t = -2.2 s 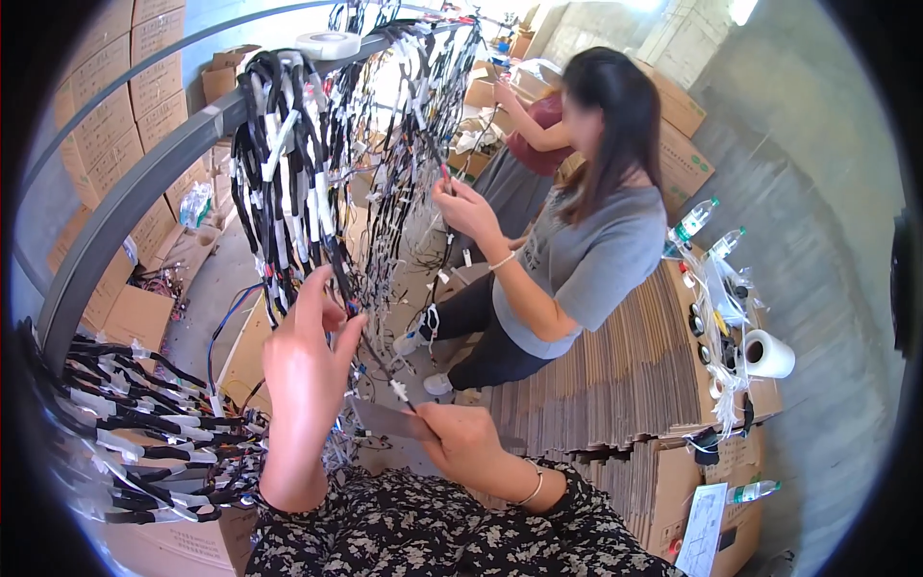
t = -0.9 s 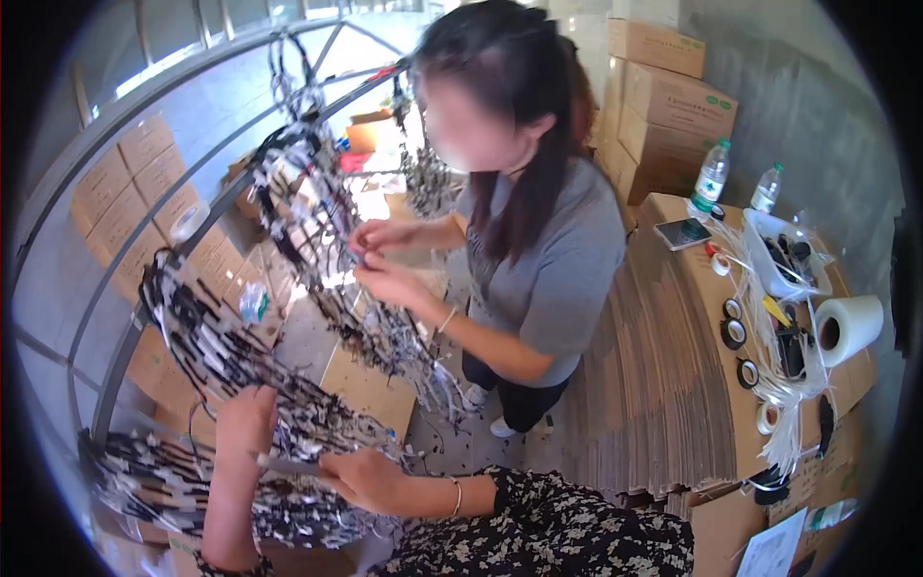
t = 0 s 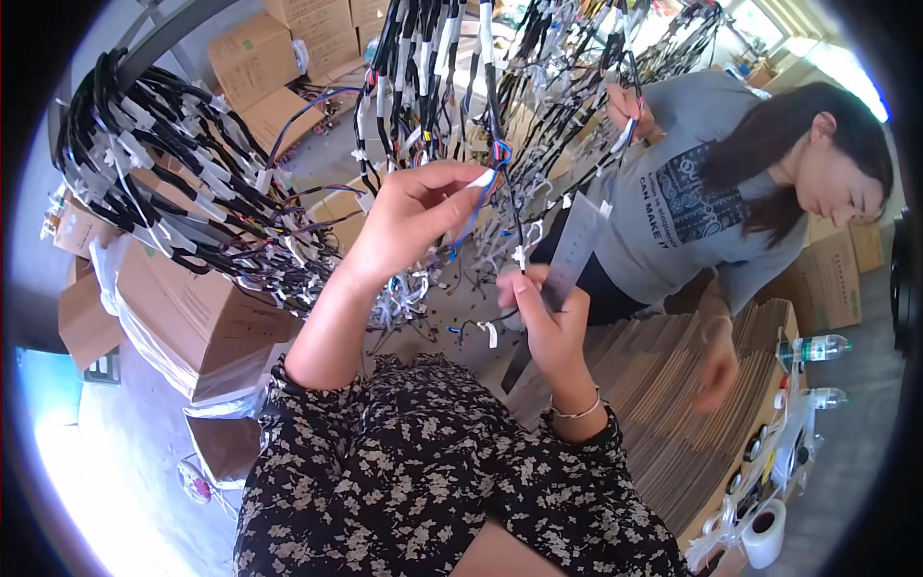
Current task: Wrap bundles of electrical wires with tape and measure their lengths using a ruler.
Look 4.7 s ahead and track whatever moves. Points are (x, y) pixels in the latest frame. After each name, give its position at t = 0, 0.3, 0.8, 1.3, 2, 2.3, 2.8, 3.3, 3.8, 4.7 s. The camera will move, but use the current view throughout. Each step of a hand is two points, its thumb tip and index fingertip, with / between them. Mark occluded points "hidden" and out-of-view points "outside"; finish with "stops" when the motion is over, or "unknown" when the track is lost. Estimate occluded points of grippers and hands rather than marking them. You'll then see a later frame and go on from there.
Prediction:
steel ruler: (560, 277) (505, 235) (569, 225) (524, 163) (469, 127) (446, 127) (444, 129) (461, 162) (529, 201) (625, 569)
black wire harness with white tape: (499, 156) (505, 157) (480, 161) (456, 162) (448, 158) (441, 160) (439, 158) (441, 162) (419, 155) (467, 128)
left hand: (471, 196)/(484, 180) (484, 203)/(488, 180) (456, 201)/(462, 169) (465, 195)/(469, 178) (445, 180)/(461, 177) (441, 183)/(450, 174) (435, 185)/(438, 163) (421, 195)/(442, 160) (402, 175)/(399, 155) (483, 146)/(472, 125)
right hand: (518, 274)/(508, 278) (473, 251)/(492, 227) (528, 218)/(528, 225) (491, 167)/(487, 159) (458, 156)/(467, 156) (449, 158)/(458, 158) (446, 161)/(453, 159) (456, 182)/(465, 174) (447, 224)/(455, 212) (593, 492)/(596, 493)

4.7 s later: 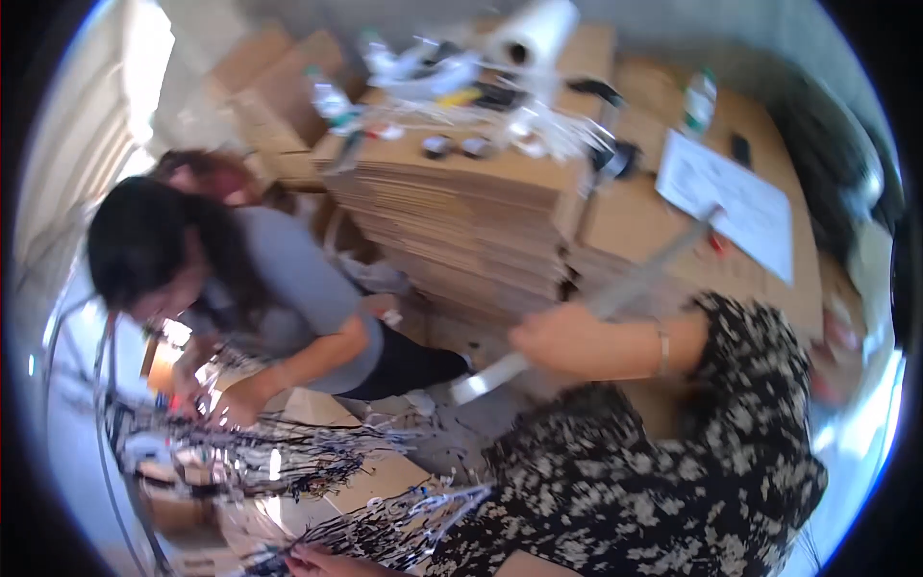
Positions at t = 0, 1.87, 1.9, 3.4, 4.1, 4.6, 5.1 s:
steel ruler: (598, 306) (586, 276) (586, 276) (586, 276) (586, 276) hidden hidden
black wire harness with white tape: (288, 551) (325, 576) (325, 576) (322, 573) (318, 568) (312, 555) (301, 568)
left hand: (294, 543)/(286, 544) (331, 563)/(323, 573) (331, 563)/(323, 574) (327, 562)/(320, 566) (325, 568)/(319, 564) (319, 552)/(309, 550) (313, 575)/(302, 560)
right hand: (537, 356)/(538, 351) (376, 489)/(369, 486) (362, 501)/(354, 497) (360, 535)/(354, 532) outside outside (285, 560)/(290, 562)

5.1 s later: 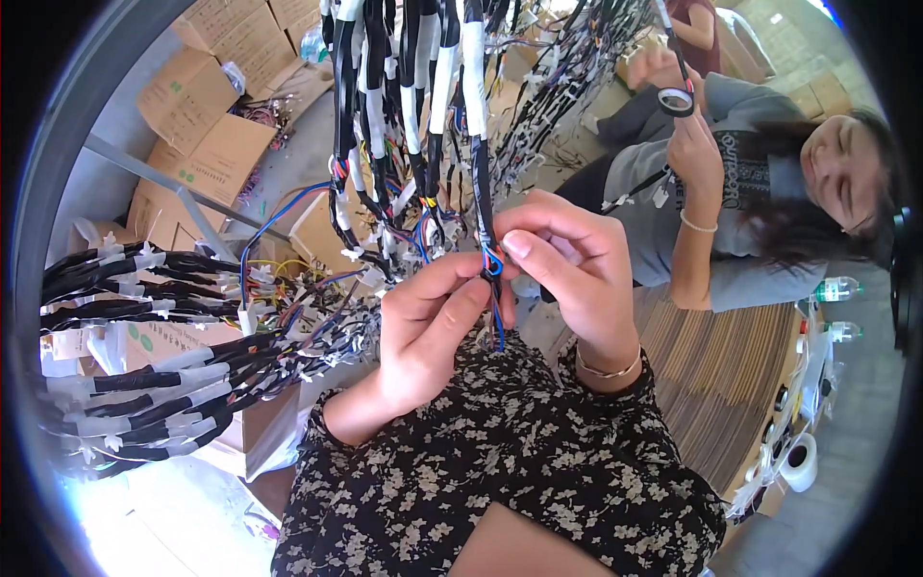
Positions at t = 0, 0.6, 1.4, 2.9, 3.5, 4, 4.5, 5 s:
black wire harness with white tape: (490, 263) (502, 271) (500, 286) (485, 258) (508, 221) (485, 284) (464, 300) (354, 323)
left hand: (478, 287)/(507, 265) (474, 290)/(508, 286) (469, 291)/(499, 332) (479, 277)/(503, 266) (462, 239)/(472, 189) (395, 298)/(469, 265) (440, 336)/(466, 290) (357, 365)/(289, 323)
right hand: (514, 237)/(498, 235) (516, 249)/(505, 247) (516, 262)/(508, 256) (525, 217)/(471, 235) (497, 269)/(489, 220) (507, 406)/(449, 338) (485, 408)/(440, 336) (524, 274)/(513, 264)

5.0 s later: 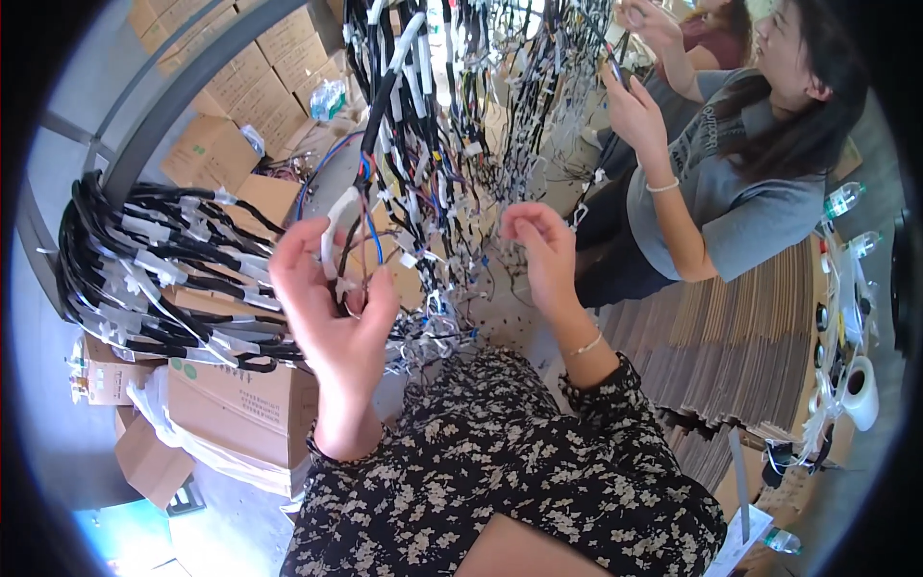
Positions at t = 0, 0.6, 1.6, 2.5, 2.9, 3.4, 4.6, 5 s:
black wire harness with white tape: (363, 173) (406, 165) stops
black wire harness with white tape: hidden (437, 141) (450, 146) (450, 162) (476, 167) (489, 167) (523, 161) (514, 162)
left hand: (372, 268)/(320, 224) (399, 232)/(390, 204) (407, 218)/(413, 201) (462, 190)/(463, 158) (501, 228)/(496, 172) (490, 237)/(500, 185) outside (390, 570)/(381, 569)
right hand: (518, 221)/(507, 214) (454, 130)/(436, 106) (480, 150)/(456, 137) (502, 159)/(500, 145) (510, 277)/(513, 240) (509, 297)/(504, 260) (552, 328)/(511, 356) (544, 330)/(505, 356)

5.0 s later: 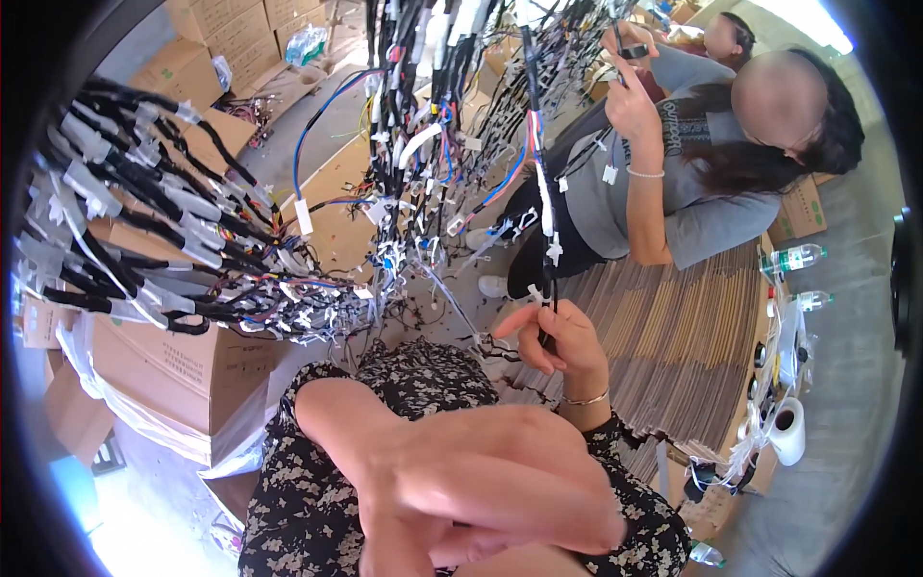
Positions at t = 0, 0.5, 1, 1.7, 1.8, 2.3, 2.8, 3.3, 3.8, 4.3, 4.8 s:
steel ruler: (662, 473) (662, 473) (662, 473) (662, 473) (662, 473) (677, 511) (660, 415) (565, 328) (558, 201) (544, 217) (540, 202)
black wire harness with white tape: (534, 133) (514, 134) (486, 140) (446, 91) (424, 90) (451, 120) (453, 112) (455, 122) (491, 87) (464, 97) (466, 94)
left hand: outside (495, 167)/(509, 150) (463, 166)/(476, 148) (442, 101)/(453, 103) (442, 113)/(450, 109) (473, 139)/(475, 136) (480, 135)/(479, 129) (481, 162)/(473, 138) (522, 143)/(513, 124) (507, 147)/(502, 138) (507, 148)/(498, 133)
right hand: (546, 306)/(500, 332) (528, 314)/(498, 316) (481, 311)/(482, 295) (636, 374)/(660, 365) (646, 424)/(685, 425) (664, 460)/(677, 448) (652, 401)/(661, 376) (572, 345)/(572, 308) (516, 220)/(536, 193) (510, 225)/(513, 223) (519, 222)/(511, 209)

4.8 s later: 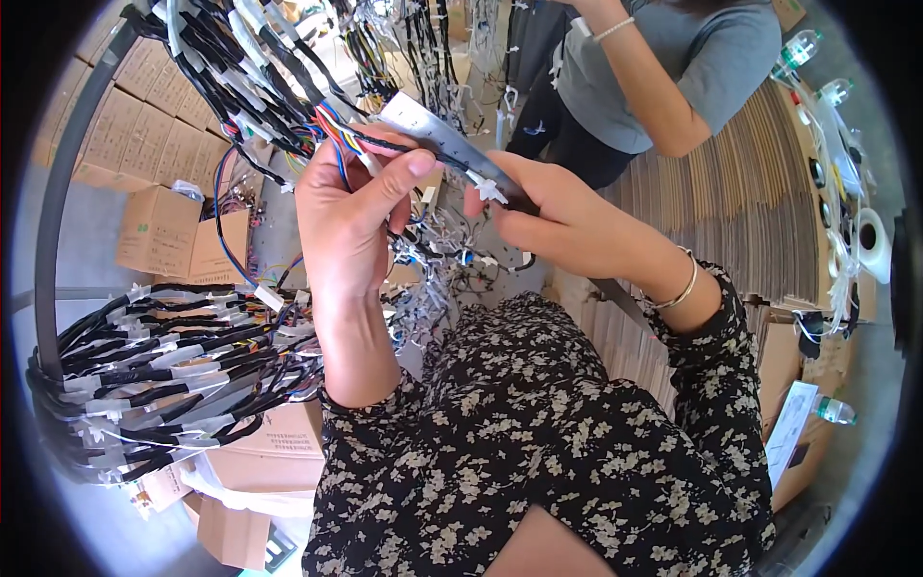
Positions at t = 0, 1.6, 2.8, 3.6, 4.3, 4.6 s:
steel ruler: (502, 188) (411, 210) (359, 224) (384, 211) (788, 381) (771, 416)
black wire harness with white tape: (335, 127) (359, 125) (360, 136) (325, 145) (274, 157) (278, 170)
left hand: (421, 153)/(402, 139) (377, 177)/(378, 134) (387, 176)/(382, 138) (330, 179)/(351, 151) (283, 169)/(294, 157) (297, 177)/(313, 174)
right hand: (495, 219)/(479, 206) (486, 228)/(483, 215) (488, 234)/(512, 211) (463, 236)/(479, 214) (749, 336)/(754, 326) (761, 376)/(766, 368)

